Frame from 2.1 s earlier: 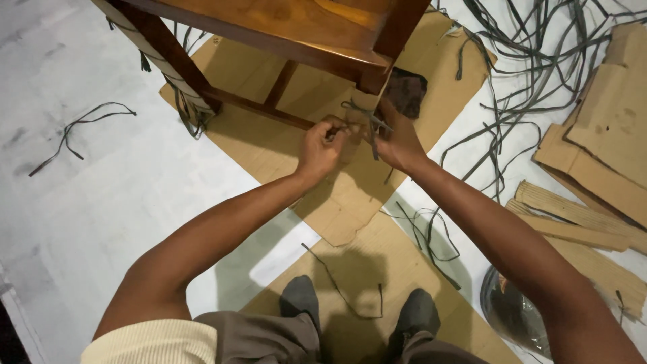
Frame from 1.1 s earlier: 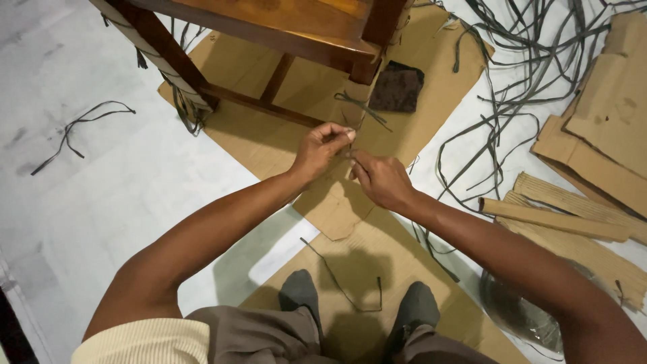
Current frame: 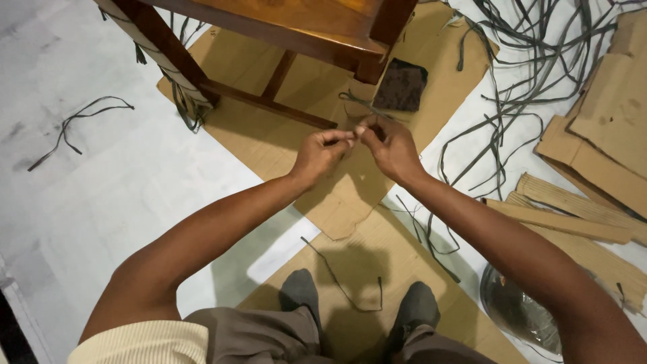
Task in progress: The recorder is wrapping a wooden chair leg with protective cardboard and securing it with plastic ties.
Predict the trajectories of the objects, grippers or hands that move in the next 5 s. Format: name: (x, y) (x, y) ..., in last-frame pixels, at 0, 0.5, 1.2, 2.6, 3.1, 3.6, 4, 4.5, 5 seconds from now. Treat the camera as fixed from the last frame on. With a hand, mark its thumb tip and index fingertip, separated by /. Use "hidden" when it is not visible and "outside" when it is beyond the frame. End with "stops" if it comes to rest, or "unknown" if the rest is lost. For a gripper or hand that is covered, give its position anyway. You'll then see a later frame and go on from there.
short dark plastic tie: (356, 132) (355, 131) (357, 127) (354, 127) (352, 129) (358, 123) (360, 120) (362, 120) (363, 127)
left hand: (352, 147)/(354, 136) (349, 141)/(350, 135) (352, 137)/(353, 133) (352, 132)/(349, 127) (350, 138)/(351, 135) (343, 135)/(344, 133) (339, 130)/(340, 132) (342, 135)/(347, 130) (352, 139)/(355, 137)
right hand: (360, 130)/(358, 133) (367, 145)/(360, 140) (367, 134)/(360, 128) (361, 133)/(357, 128) (363, 137)/(357, 132) (379, 122)/(380, 120) (377, 116)/(383, 112) (382, 133)/(380, 133) (367, 133)/(364, 126)

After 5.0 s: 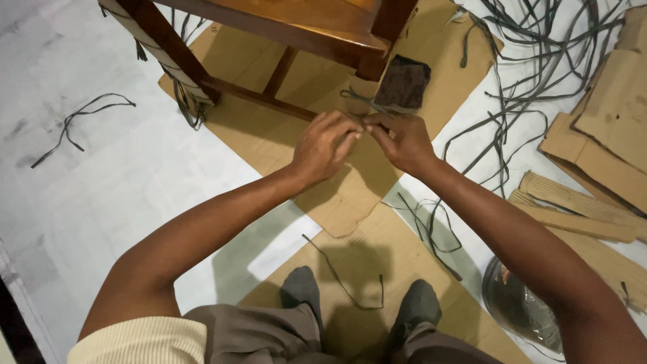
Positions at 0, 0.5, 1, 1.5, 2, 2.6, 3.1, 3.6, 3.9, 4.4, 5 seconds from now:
short dark plastic tie: (364, 123) (364, 122) (366, 124) (367, 122) (367, 120) (365, 122) (363, 122) (363, 122) (365, 121) (360, 117) (360, 110)
left hand: (353, 135)/(356, 133) (356, 125)/(359, 119) (358, 117)/(354, 122) (361, 120)/(356, 118) (361, 121)/(354, 118) (358, 123)/(356, 118) (354, 126)/(355, 124) (354, 122)/(351, 117) (355, 121)/(350, 116) (364, 134)/(361, 132) (366, 125)/(359, 138)
right hand: (368, 129)/(365, 123) (370, 128)/(366, 122) (372, 129)/(369, 129) (371, 127)/(381, 116) (373, 124)/(371, 122) (370, 129)/(371, 126) (370, 130)/(365, 125) (369, 134)/(369, 128) (377, 137)/(376, 137) (369, 151)/(369, 149) (373, 158)/(371, 156)

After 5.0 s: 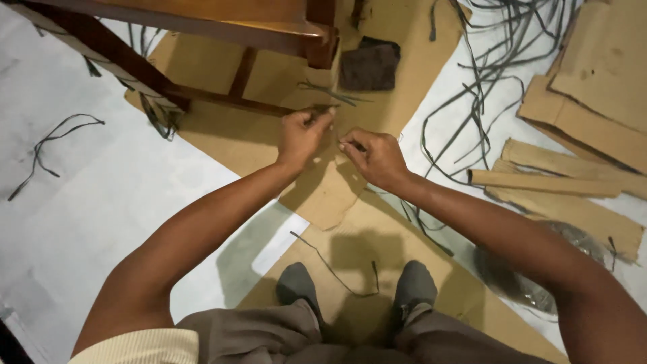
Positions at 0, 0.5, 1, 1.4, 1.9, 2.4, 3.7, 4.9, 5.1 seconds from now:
thin frayed plastic strand: (394, 200) (394, 200) (394, 200) (394, 200) (391, 185) (378, 176) (381, 178) (407, 173) (407, 173)
left hand: (334, 114)/(330, 128) (342, 141)/(341, 152) (359, 187)/(357, 191) (360, 188)/(357, 192) (373, 175)/(385, 153) (363, 164)/(363, 166) (328, 169)/(339, 155) (348, 173)/(356, 163) (349, 172)/(357, 161)
right hand: (345, 147)/(343, 145) (423, 178)/(424, 179) (425, 187)/(425, 186) (424, 181)/(426, 182) (402, 165)/(399, 164) (387, 160)/(383, 164) (427, 169)/(428, 169) (474, 118)/(471, 108) (471, 115)/(469, 102)

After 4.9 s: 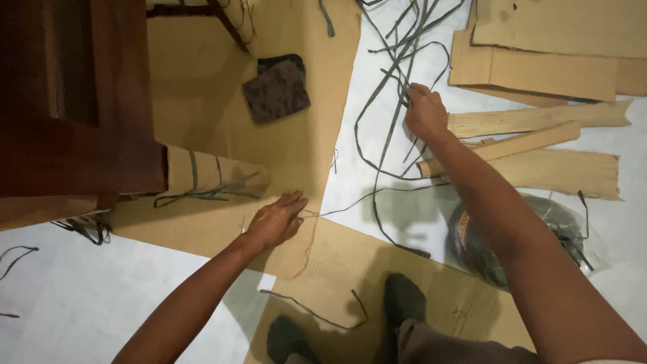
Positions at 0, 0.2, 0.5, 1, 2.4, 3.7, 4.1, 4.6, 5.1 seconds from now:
dark plastic tie: (401, 86) (400, 84) (341, 128) (305, 177) (278, 184) (251, 191) (244, 211) (243, 217) (242, 218)
left hand: (298, 221)/(305, 203) (299, 219)/(306, 200) (301, 209)/(305, 189) (282, 213)/(288, 218) (202, 184)/(204, 161) (231, 200)/(237, 197) (238, 206)/(240, 199) (243, 202)/(240, 194) (248, 213)/(243, 205)
right hand: (412, 104)/(407, 92) (406, 106)/(400, 91) (348, 162)/(337, 157) (296, 208)/(289, 197) (225, 153)/(234, 158) (255, 212)/(256, 206) (254, 229)/(251, 225) (250, 242)/(252, 237) (254, 225)/(257, 217)

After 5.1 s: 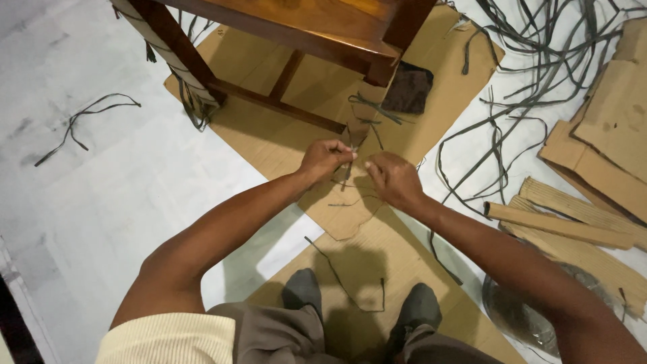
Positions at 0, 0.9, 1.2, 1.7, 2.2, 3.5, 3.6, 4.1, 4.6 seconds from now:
dark plastic tie: (353, 160) (356, 151) (357, 151) (355, 149) (361, 146) (358, 142) (358, 142) (354, 136) (359, 136)
left hand: (355, 160)/(351, 154) (350, 160)/(351, 153) (351, 161)/(355, 157) (350, 144)/(350, 154) (357, 152)/(353, 152) (343, 154)/(344, 151) (340, 155)/(343, 150) (324, 148)/(331, 145) (329, 141)/(326, 146)
right hand: (369, 165)/(368, 163) (362, 157)/(357, 151) (368, 156)/(358, 148) (363, 152)/(361, 149) (363, 147)/(367, 142) (376, 142)/(378, 143) (376, 137)/(383, 144) (368, 146)/(366, 137) (376, 131)/(375, 136)

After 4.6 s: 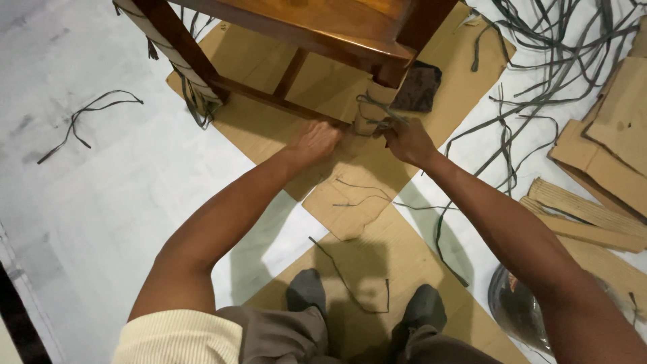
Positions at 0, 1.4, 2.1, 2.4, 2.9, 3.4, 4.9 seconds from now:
left hand: (334, 139)/(331, 144) (354, 147)/(354, 149) (354, 153)/(348, 150) (354, 146)/(354, 149) (352, 145)/(354, 142) (355, 152)/(355, 147) (342, 142)/(331, 148)
right hand: (382, 130)/(381, 135) (366, 150)/(364, 144) (363, 151)/(363, 150) (365, 146)/(370, 142) (364, 150)/(364, 145) (365, 152)/(360, 148) (392, 140)/(394, 140)

